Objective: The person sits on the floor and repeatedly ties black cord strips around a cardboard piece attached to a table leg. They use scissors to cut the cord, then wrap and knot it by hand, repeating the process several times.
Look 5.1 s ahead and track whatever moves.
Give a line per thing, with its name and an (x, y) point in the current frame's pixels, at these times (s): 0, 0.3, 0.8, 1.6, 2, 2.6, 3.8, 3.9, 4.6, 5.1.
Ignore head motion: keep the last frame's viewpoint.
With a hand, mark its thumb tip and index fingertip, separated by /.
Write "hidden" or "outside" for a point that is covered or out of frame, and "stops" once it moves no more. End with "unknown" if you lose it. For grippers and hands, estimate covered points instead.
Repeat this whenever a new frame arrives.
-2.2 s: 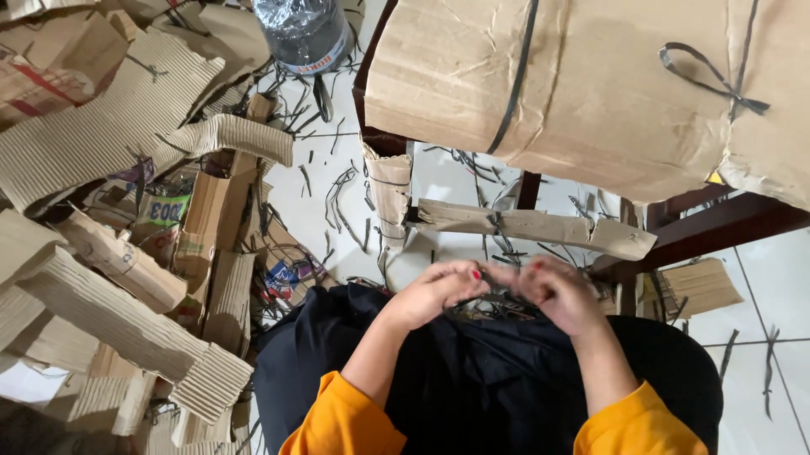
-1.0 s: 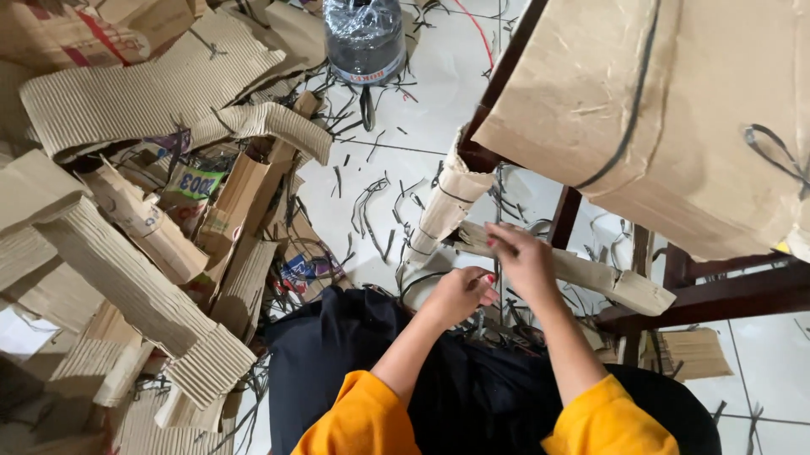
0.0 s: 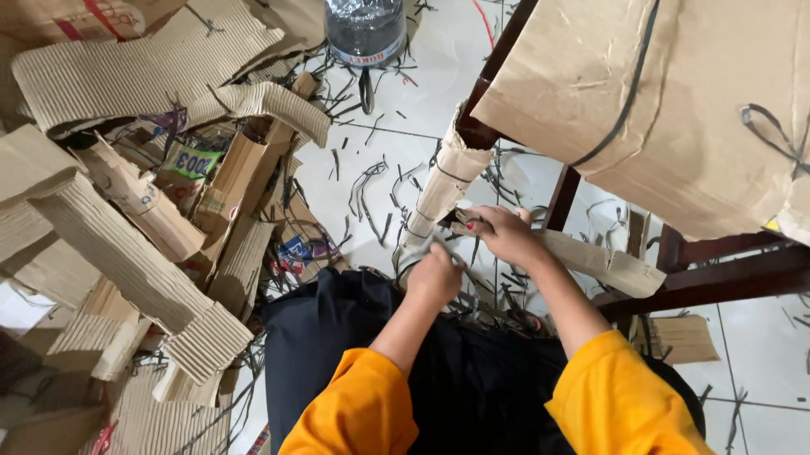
black cord strip: (473, 243) (472, 244) (478, 252) (482, 233) (481, 228) (470, 225) (470, 230) (472, 231) (487, 216) (488, 221)
left hand: (465, 270)/(442, 263) (467, 252)/(458, 240) (462, 281)/(467, 277) (472, 232)/(495, 215) (483, 238)/(472, 201) (466, 240)/(465, 214) (455, 244)/(459, 245) (460, 253)/(464, 253) (480, 245)/(491, 242) (493, 233)/(477, 212)
right hand: (467, 222)/(467, 210) (466, 223)/(469, 212) (484, 235)/(481, 227) (495, 245)/(490, 245) (489, 220)/(483, 222) (475, 225)/(468, 231) (484, 211)/(482, 213) (484, 203)/(482, 208) (479, 195)/(478, 195) (502, 211)/(503, 215)

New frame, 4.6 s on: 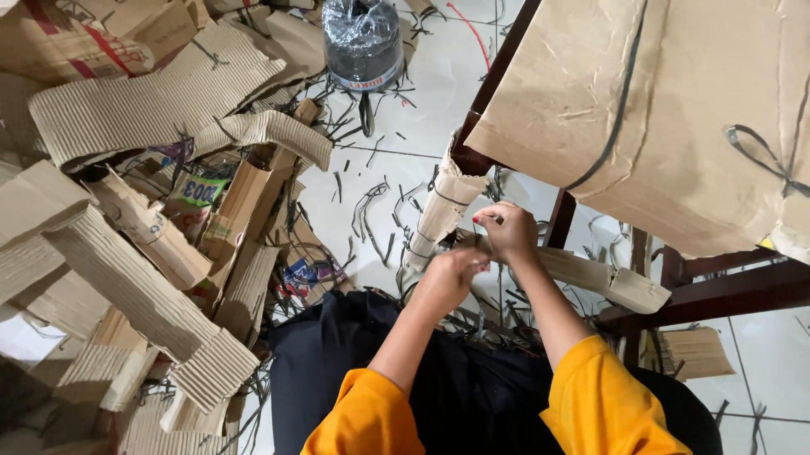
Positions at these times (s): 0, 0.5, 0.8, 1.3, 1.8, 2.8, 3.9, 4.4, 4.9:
black scissors with reddish handles: (528, 335) (528, 335) (528, 335) (528, 335) (528, 335) hidden hidden (531, 335) (517, 320)
black cord strip: (486, 238) (487, 243) (475, 242) (475, 245) (473, 246) (475, 246) (472, 261) (465, 261) (466, 259)
left hand: (480, 268)/(490, 264) (492, 254)/(476, 234) (476, 234)/(475, 252) (473, 236)/(468, 246) (471, 252)/(467, 222) (478, 266)/(470, 277) (465, 277)/(466, 285) (452, 278)/(451, 292) (454, 277)/(450, 299)
right hand: (478, 217)/(477, 216) (500, 233)/(501, 237) (477, 240)/(470, 219) (478, 241)/(472, 240) (479, 242)/(474, 245) (483, 224)/(476, 226) (516, 345)/(515, 353) (534, 358)/(551, 340) (532, 347)/(521, 352)

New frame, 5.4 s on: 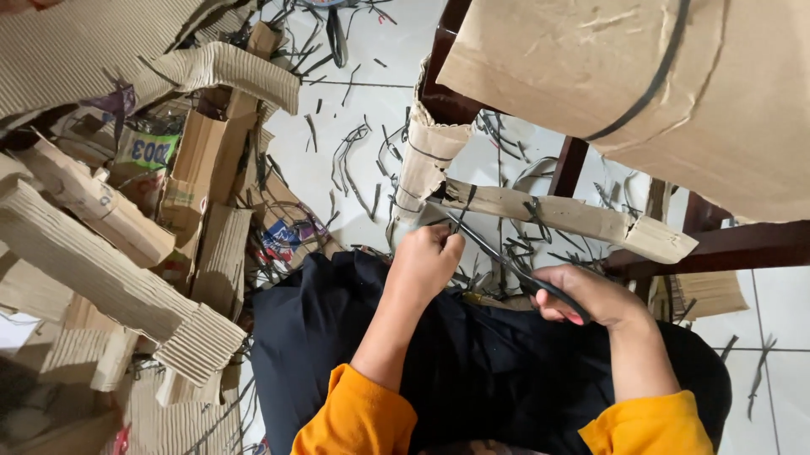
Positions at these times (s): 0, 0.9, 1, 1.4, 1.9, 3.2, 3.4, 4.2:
black scissors with reddish handles: (516, 267) (546, 259) stops
black cord strip: (462, 212) (471, 192) stops
black cord strip: hidden (453, 219) (450, 218) (468, 242) (495, 251) (511, 273) (511, 273) (525, 260)
left hand: (449, 237)/(441, 262) (441, 277)/(444, 269) (433, 275)/(438, 267) (477, 269)/(470, 266) (499, 254)/(493, 243) (493, 260)/(503, 256) (501, 258)/(511, 254) (517, 263)/(526, 269)
right hand: (531, 303)/(537, 304) (493, 267)/(495, 268) (487, 261)/(496, 261) (498, 272)/(493, 264) (504, 316)/(502, 307) (522, 268)/(524, 256) stops

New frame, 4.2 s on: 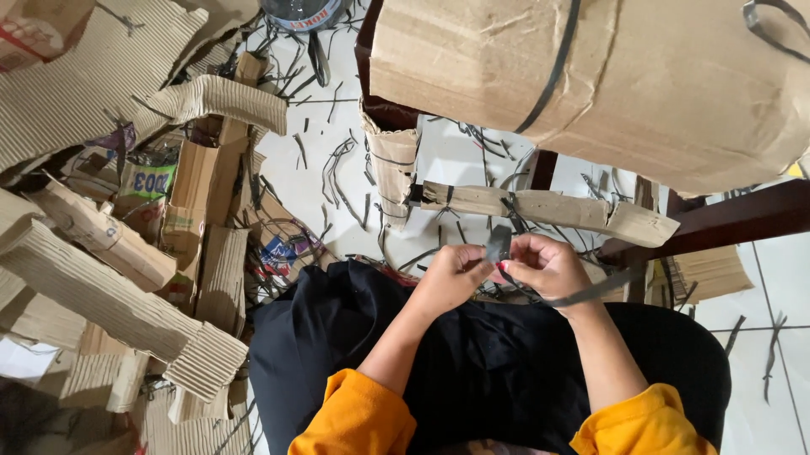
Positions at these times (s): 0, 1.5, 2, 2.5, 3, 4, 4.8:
black cord strip: (501, 259) (509, 252) (515, 256) (583, 262) (613, 276) (609, 248) (611, 232)
left hand: (495, 263)/(504, 267) (493, 252)/(497, 252) (476, 245)/(482, 232) (454, 302)/(448, 294) (525, 321)/(491, 257) (563, 287)/(560, 271) (599, 242)/(598, 232)
right hand: (502, 266)/(506, 253) (516, 263)/(514, 261) (538, 247)/(533, 245) (599, 253)/(595, 249) (616, 281)/(615, 274) (642, 216)/(646, 214) (633, 210)/(623, 217)

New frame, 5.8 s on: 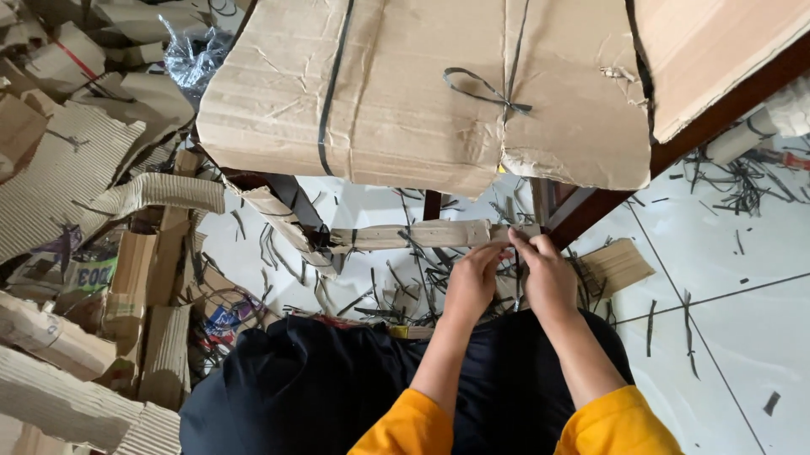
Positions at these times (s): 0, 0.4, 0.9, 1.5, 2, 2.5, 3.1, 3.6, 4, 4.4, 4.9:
black cord strip: (509, 250) (519, 253) (509, 247) (492, 252) (495, 239) (493, 255) (514, 239) (509, 241) (498, 236) (498, 239) (505, 247)
left hand: (499, 253)/(510, 245) (503, 260)/(511, 244) (487, 251)/(489, 235) (474, 283)/(487, 282) (505, 264)/(491, 243) (488, 287)/(494, 279) (513, 253)/(516, 248) (514, 251)/(521, 239) (498, 241)/(493, 224) (506, 258)/(477, 211) (513, 259)/(499, 249)
right hand: (537, 265)/(512, 235) (524, 251)/(513, 244) (521, 252)/(510, 255) (490, 259)/(505, 249) (482, 227)/(500, 231) (511, 245)/(503, 224) (528, 248)/(515, 245) (512, 252)/(503, 250) (511, 245)/(509, 237) (521, 248)/(509, 248) (513, 246)/(508, 249)

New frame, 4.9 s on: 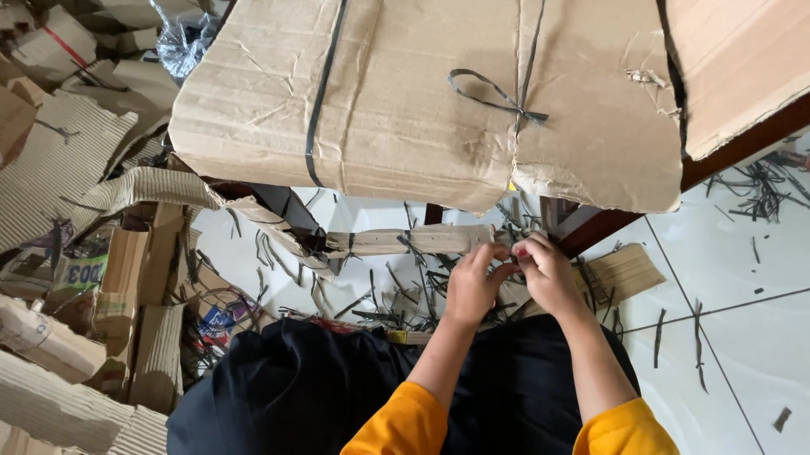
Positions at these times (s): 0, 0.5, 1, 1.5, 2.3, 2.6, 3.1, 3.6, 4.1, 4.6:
left hand: (518, 267)/(504, 256) (508, 275)/(506, 268) (502, 296)/(501, 294) (499, 244)/(505, 239) (498, 239)/(502, 233) (489, 237)/(493, 230) (493, 246)/(482, 226) (502, 248)/(497, 214) (477, 266)/(474, 252) (462, 327)/(461, 322)
right hand: (519, 251)/(513, 255) (518, 254)/(512, 254) (516, 228)/(511, 231) (513, 233)/(512, 232) (514, 238)/(510, 230) (509, 243)/(503, 243) (510, 244)/(506, 241) (509, 246)/(508, 245) (510, 238)/(508, 235) (477, 306)/(476, 303)

